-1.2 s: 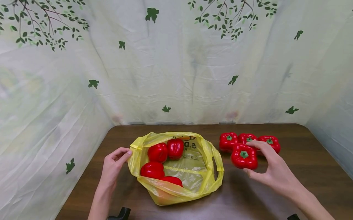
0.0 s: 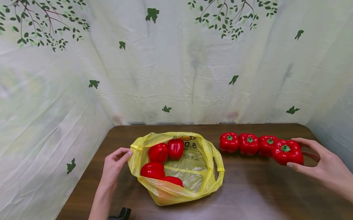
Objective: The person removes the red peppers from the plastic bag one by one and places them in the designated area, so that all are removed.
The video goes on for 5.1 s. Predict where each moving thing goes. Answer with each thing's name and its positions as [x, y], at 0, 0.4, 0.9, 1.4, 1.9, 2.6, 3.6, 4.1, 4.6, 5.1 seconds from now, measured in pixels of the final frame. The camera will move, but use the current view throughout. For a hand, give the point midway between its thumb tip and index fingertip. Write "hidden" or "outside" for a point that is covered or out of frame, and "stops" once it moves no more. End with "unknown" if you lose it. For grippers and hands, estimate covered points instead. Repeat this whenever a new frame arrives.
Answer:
red bell pepper: [287, 153] [301, 151] [305, 152] [296, 150] [293, 149] [292, 147] stops
right hand: [284, 151] [297, 147] [301, 149] [293, 146] [289, 144] [288, 143] [297, 136] [282, 135] [257, 140] [232, 144]

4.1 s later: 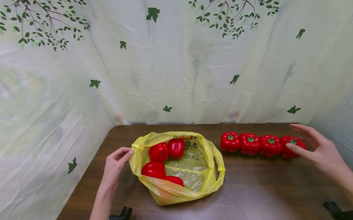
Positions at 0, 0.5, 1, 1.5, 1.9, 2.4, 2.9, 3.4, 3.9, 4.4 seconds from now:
red bell pepper: [176, 148] [176, 148] [176, 148] [176, 148] [176, 148] [176, 148] [176, 148] [176, 151] [177, 156] [179, 158]
right hand: [284, 135] [258, 140] [233, 143] [210, 147] [195, 149] [181, 149] [175, 149] [172, 149] [174, 154] [176, 156]

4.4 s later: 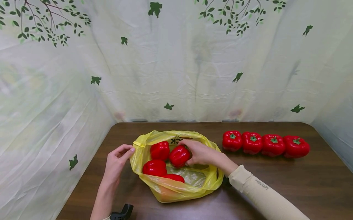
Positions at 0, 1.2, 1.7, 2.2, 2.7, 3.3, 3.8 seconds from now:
red bell pepper: [180, 156] [187, 158] [199, 156] [214, 152] [231, 151] [236, 158] [237, 163]
right hand: [177, 154] [181, 158] [192, 156] [208, 152] [224, 151] [230, 157] [231, 161]

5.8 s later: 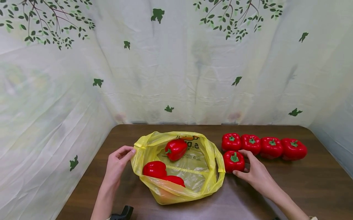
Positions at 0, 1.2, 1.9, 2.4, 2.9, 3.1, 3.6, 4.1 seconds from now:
right hand: [230, 161] [212, 161] [188, 170] [175, 176] [167, 179] [165, 181] [166, 185] [169, 185]

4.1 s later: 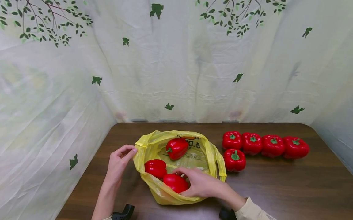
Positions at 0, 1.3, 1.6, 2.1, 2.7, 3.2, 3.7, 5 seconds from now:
red bell pepper: [176, 183] [199, 161] [209, 160] [227, 158] [237, 161] [241, 164] [246, 167] [258, 174]
right hand: [169, 183] [197, 162] [208, 161] [227, 158] [236, 162] [240, 165] [244, 168] [252, 174]

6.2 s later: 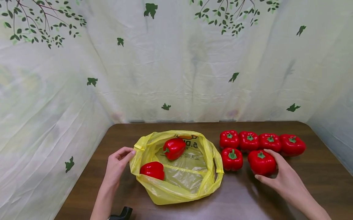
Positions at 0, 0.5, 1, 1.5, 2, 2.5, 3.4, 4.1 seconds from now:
red bell pepper: [261, 163] [257, 162] [255, 160] stops
right hand: [253, 162] [250, 162] [249, 161] [248, 159] [249, 158] [250, 155] [216, 157] [196, 157]

